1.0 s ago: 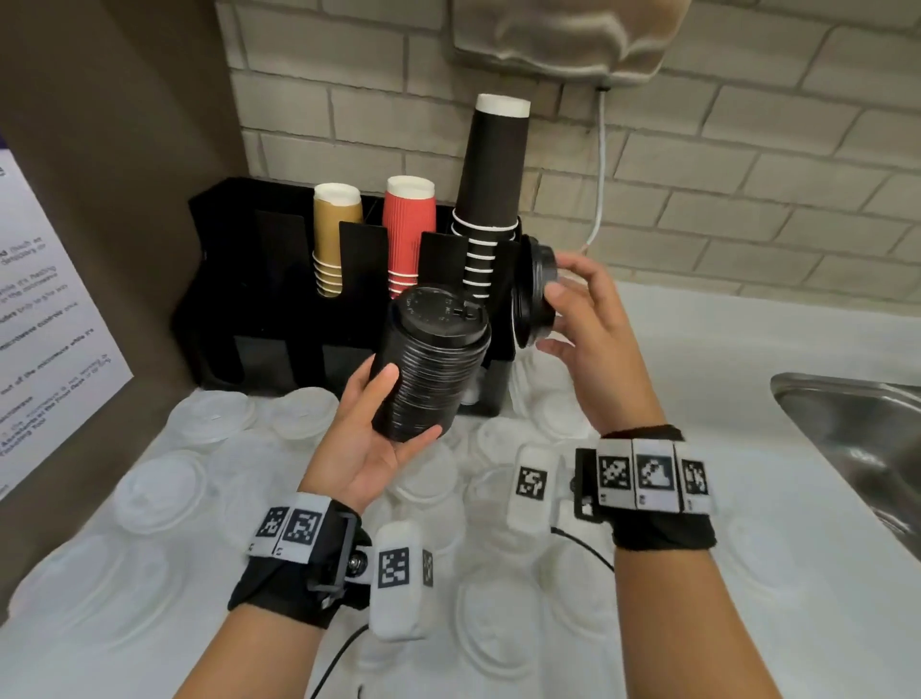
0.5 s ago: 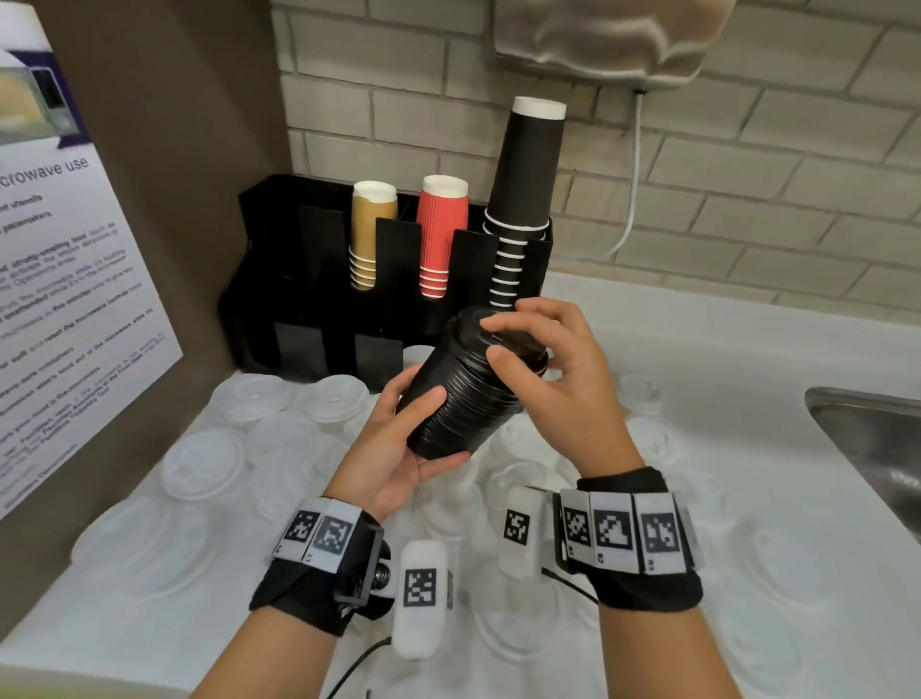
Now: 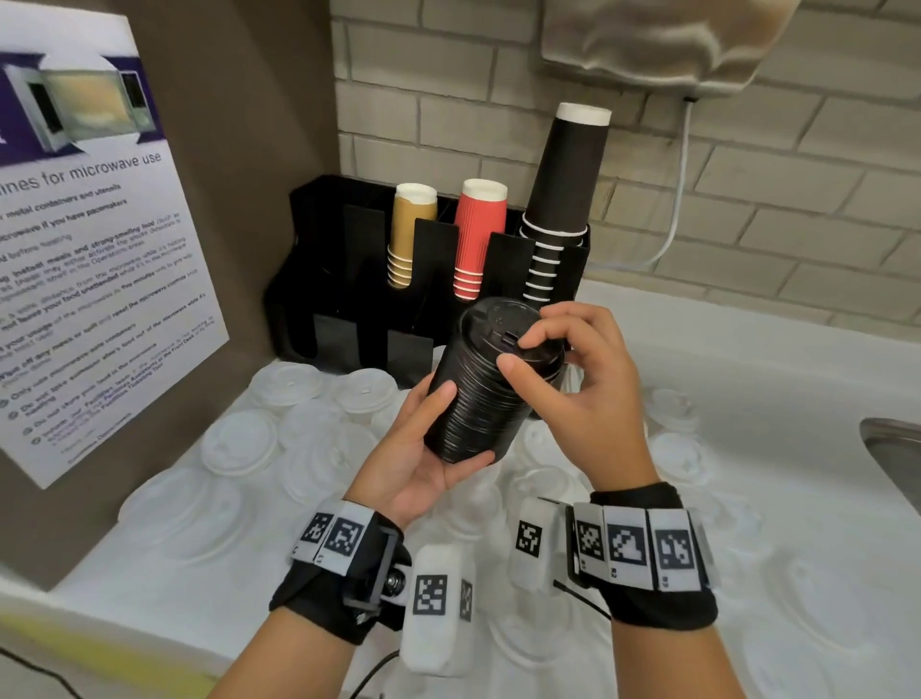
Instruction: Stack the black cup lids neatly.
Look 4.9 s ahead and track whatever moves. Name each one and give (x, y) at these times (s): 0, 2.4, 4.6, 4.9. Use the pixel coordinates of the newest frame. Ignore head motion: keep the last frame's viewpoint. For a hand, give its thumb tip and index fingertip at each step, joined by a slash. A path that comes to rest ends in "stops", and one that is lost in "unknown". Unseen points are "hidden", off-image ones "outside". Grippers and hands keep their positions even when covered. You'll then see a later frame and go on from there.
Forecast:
stack of black lids: (484, 383) (212, 239) (179, 235) (188, 256)
black cup lid: (512, 334) (206, 160) (172, 152) (183, 175)
left hand: (452, 391)/(461, 372) (122, 251)/(204, 249) (72, 246)/(170, 235) (106, 266)/(180, 260)
right hand: (506, 362)/(524, 347) (219, 510)/(198, 454) (205, 463)/(224, 407) (432, 412)/(436, 356)

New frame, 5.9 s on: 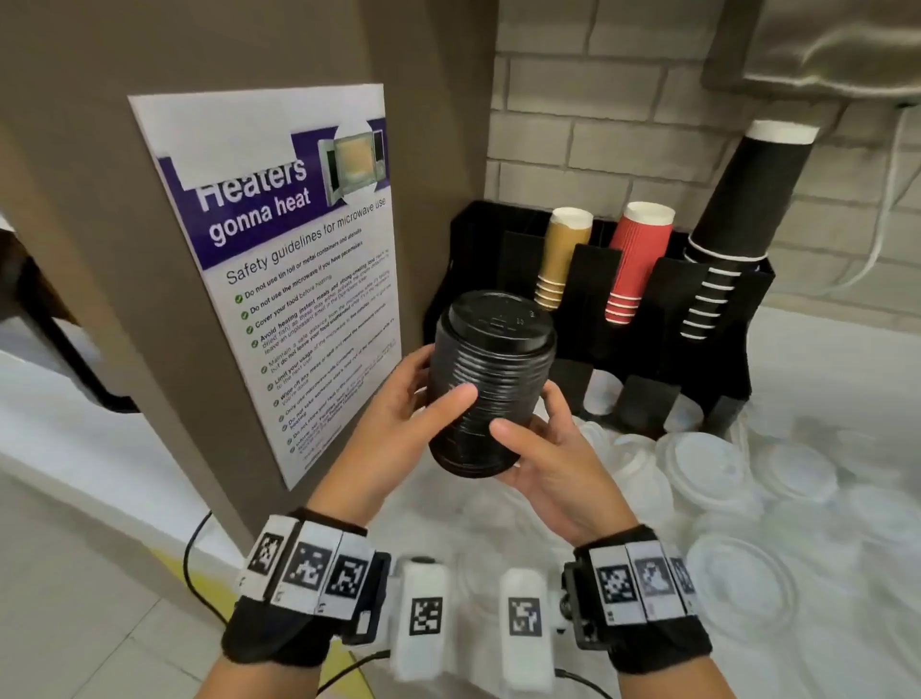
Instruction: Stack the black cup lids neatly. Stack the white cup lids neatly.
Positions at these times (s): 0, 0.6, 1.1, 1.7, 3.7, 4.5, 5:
stack of black lids: (488, 383) (413, 475) (383, 518) (384, 519) (347, 451) stops
stack of white lids: hidden hidden hidden hidden (595, 308) (492, 390) (494, 387)
left hand: (476, 394)/(458, 342) (426, 436)/(391, 403) (408, 473)/(381, 445) (411, 452)/(407, 471) (470, 327)/(473, 298) (468, 316)/(529, 342) (476, 336)/(516, 340)
right hand: (486, 431)/(503, 372) (433, 510)/(432, 444) (397, 547)/(400, 466) (411, 546)/(404, 499) (600, 289)/(592, 276) (489, 428)/(495, 341) (494, 426)/(493, 352)

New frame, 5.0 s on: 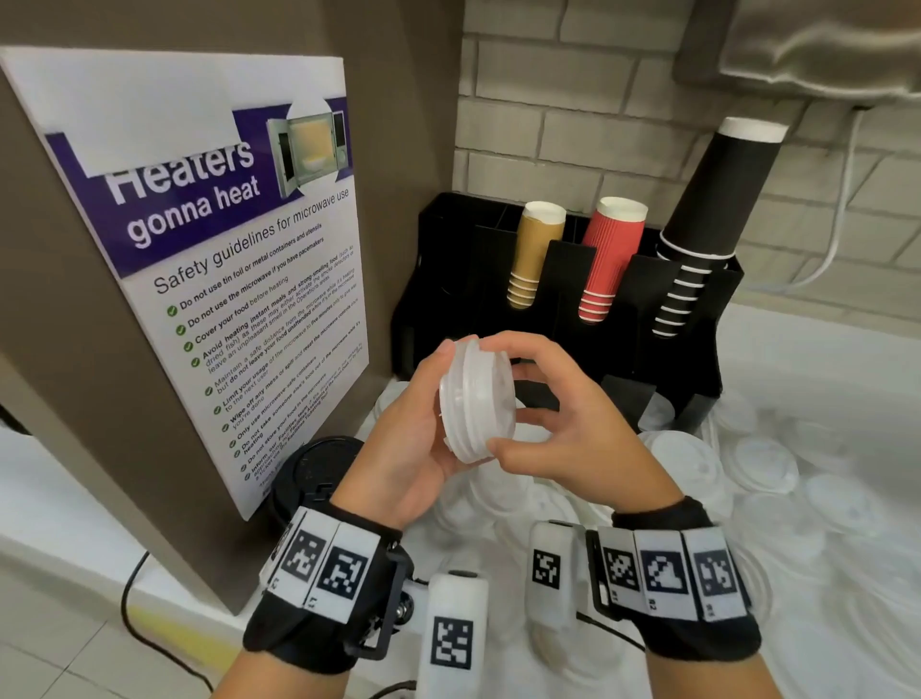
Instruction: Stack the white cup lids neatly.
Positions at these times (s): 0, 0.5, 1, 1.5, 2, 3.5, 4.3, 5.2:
stack of white lids: (475, 399) (464, 403) (401, 373) (398, 384) (436, 399) (378, 375) (365, 378) (404, 381)
white cup lid: hidden hidden (477, 606) (485, 457) (459, 395) hidden hidden hidden
white cup lid: hidden hidden hidden hidden hidden (436, 488) (438, 484) (502, 369)
left hand: (454, 344)/(496, 346) (452, 345)/(493, 343) (390, 310)/(419, 313) (385, 328)/(422, 313) (421, 337)/(469, 334) (365, 324)/(394, 328) (352, 326)/(376, 328) (406, 335)/(417, 312)
right hand: (476, 442)/(473, 361) (471, 434)/(463, 372) (521, 622)/(432, 560) (497, 499)/(460, 410) (466, 443)/(444, 342) (451, 536)/(428, 459) (443, 489)/(407, 468) (487, 410)/(519, 323)

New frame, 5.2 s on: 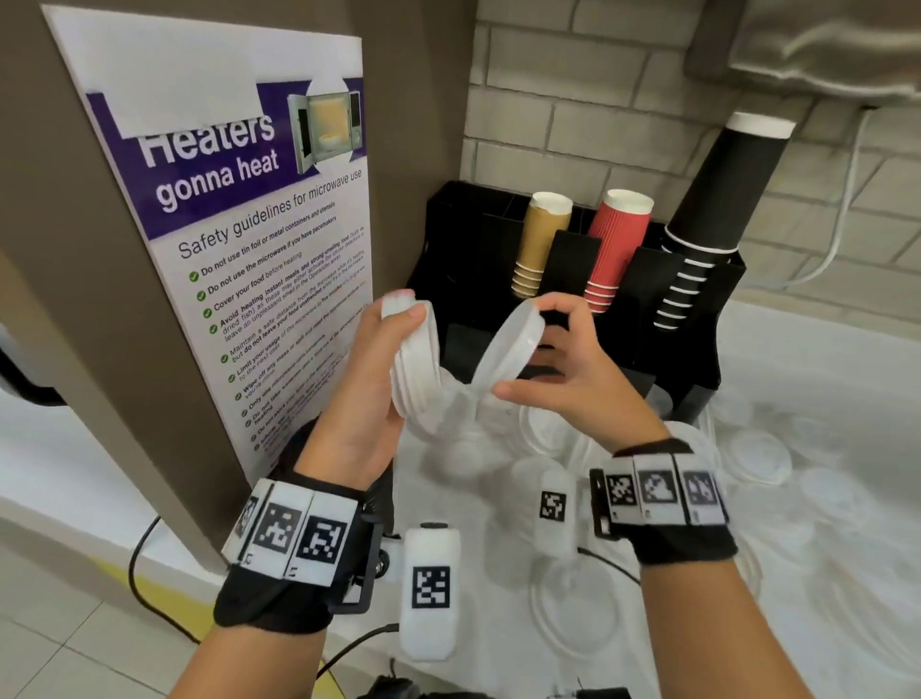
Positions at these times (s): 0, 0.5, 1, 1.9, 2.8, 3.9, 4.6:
stack of white lids: (413, 357) (469, 389) (418, 376) (401, 354) (433, 353) (389, 347) (382, 333)
white cup lid: (508, 350) (490, 390) hidden hidden hidden hidden hidden
white cup lid: hidden hidden hidden (458, 425) (473, 341) (411, 343) (404, 327)
left hand: (417, 311)/(427, 292) (481, 341)/(490, 320) (417, 327)/(431, 315) (396, 303)/(412, 287) (440, 306)/(450, 297) (388, 307)/(384, 285) (382, 292)/(382, 275)
right hand: (493, 389)/(525, 306) (487, 438)/(488, 337) (491, 358)/(492, 315) (454, 461)/(460, 395) (483, 382)/(467, 287) (422, 432)/(414, 378) (394, 416)/(398, 378)

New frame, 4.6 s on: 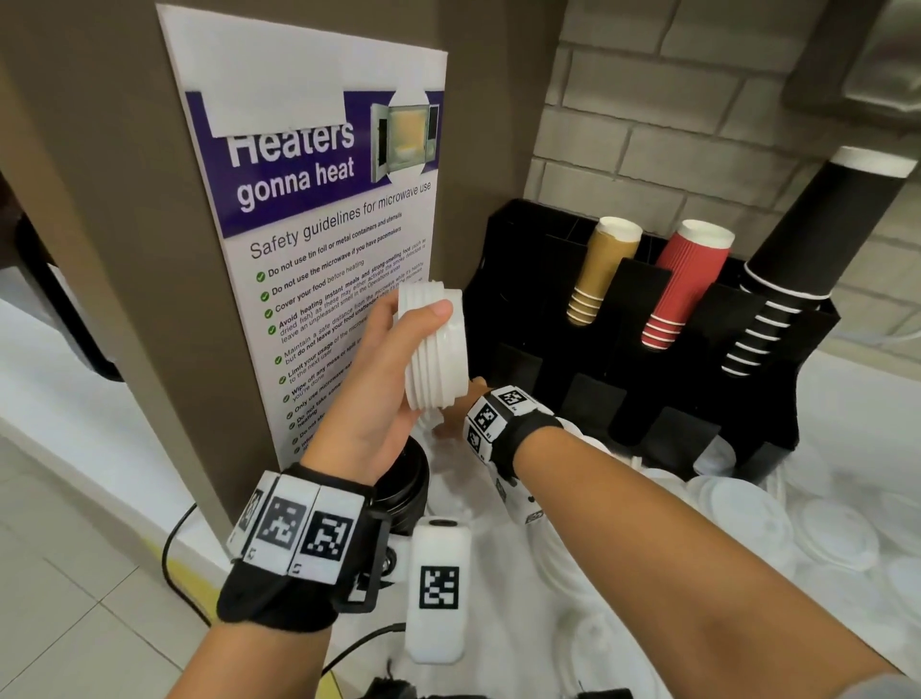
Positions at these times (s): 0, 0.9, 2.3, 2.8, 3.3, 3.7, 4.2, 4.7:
stack of white lids: (435, 350) (507, 388) (508, 398) (476, 378) (480, 383) (498, 402) (504, 401) (544, 421)
white cup lid: hidden (563, 365) (535, 396) hidden hidden hidden hidden hidden
white cup lid: hidden hidden (551, 567) (551, 567) (551, 567) (538, 565) (547, 563) (635, 522)
left hand: (441, 308)/(440, 290) (528, 357)/(510, 327) (528, 372)/(512, 333) (488, 354)/(484, 317) (491, 361)/(485, 320) (512, 382)/(502, 336) (516, 380)/(507, 334) (573, 412)/(557, 356)
right hand: (431, 432)/(439, 392) (569, 363)/(565, 312) (542, 392)/(537, 359) (582, 567)/(534, 488) (570, 504)/(517, 420) (535, 568)/(511, 498) (548, 570)/(509, 495) (595, 472)/(623, 385)

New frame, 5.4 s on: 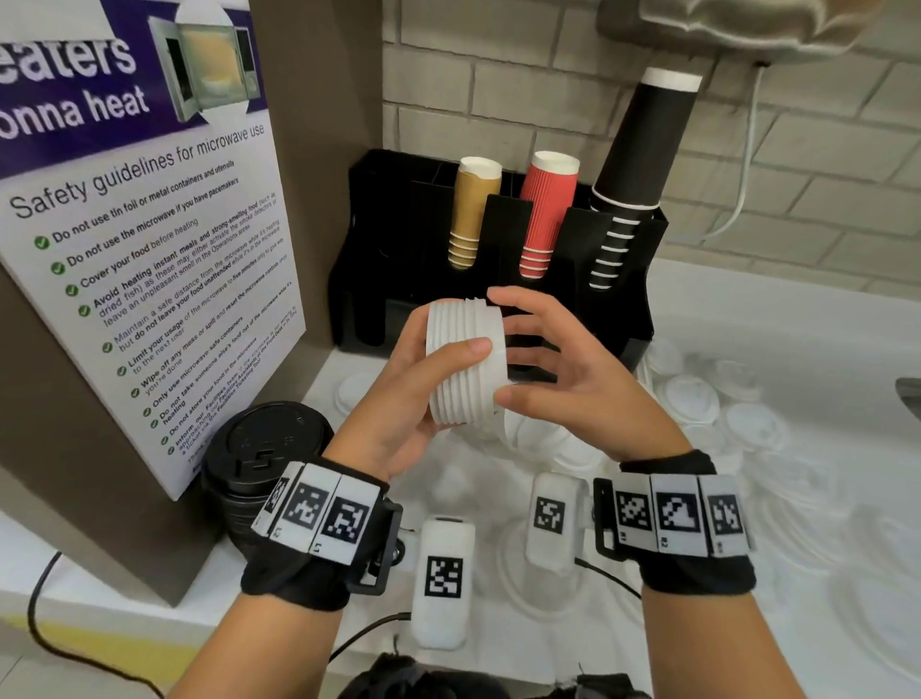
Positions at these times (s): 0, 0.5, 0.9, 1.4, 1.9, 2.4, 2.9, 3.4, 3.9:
stack of white lids: (465, 362) (444, 357) (440, 365) (459, 384) (448, 371) (412, 348) (375, 315) (381, 302) (380, 305)
white cup lid: (541, 576) (527, 562) (527, 474) (502, 383) (473, 358) (417, 324) (380, 291) (387, 276) (384, 279)
small white cup lid: hidden hidden hidden hidden hidden (489, 405) (469, 403) (437, 453) (437, 453)
left hand: (482, 346)/(476, 299) (452, 333)/(435, 301) (447, 342)/(435, 311) (477, 367)/(470, 325) (451, 349)/(463, 326) (362, 322)/(426, 306) (330, 291)/(375, 268) (336, 273)/(391, 259) (333, 279)/(383, 266)
right hand: (488, 392)/(494, 290) (538, 619)/(495, 518) (527, 505)/(508, 427) (506, 405)/(501, 322) (490, 361)/(490, 279) (475, 431)/(474, 366) (494, 440)/(433, 379) (473, 437)/(473, 366) (475, 433)/(451, 372)

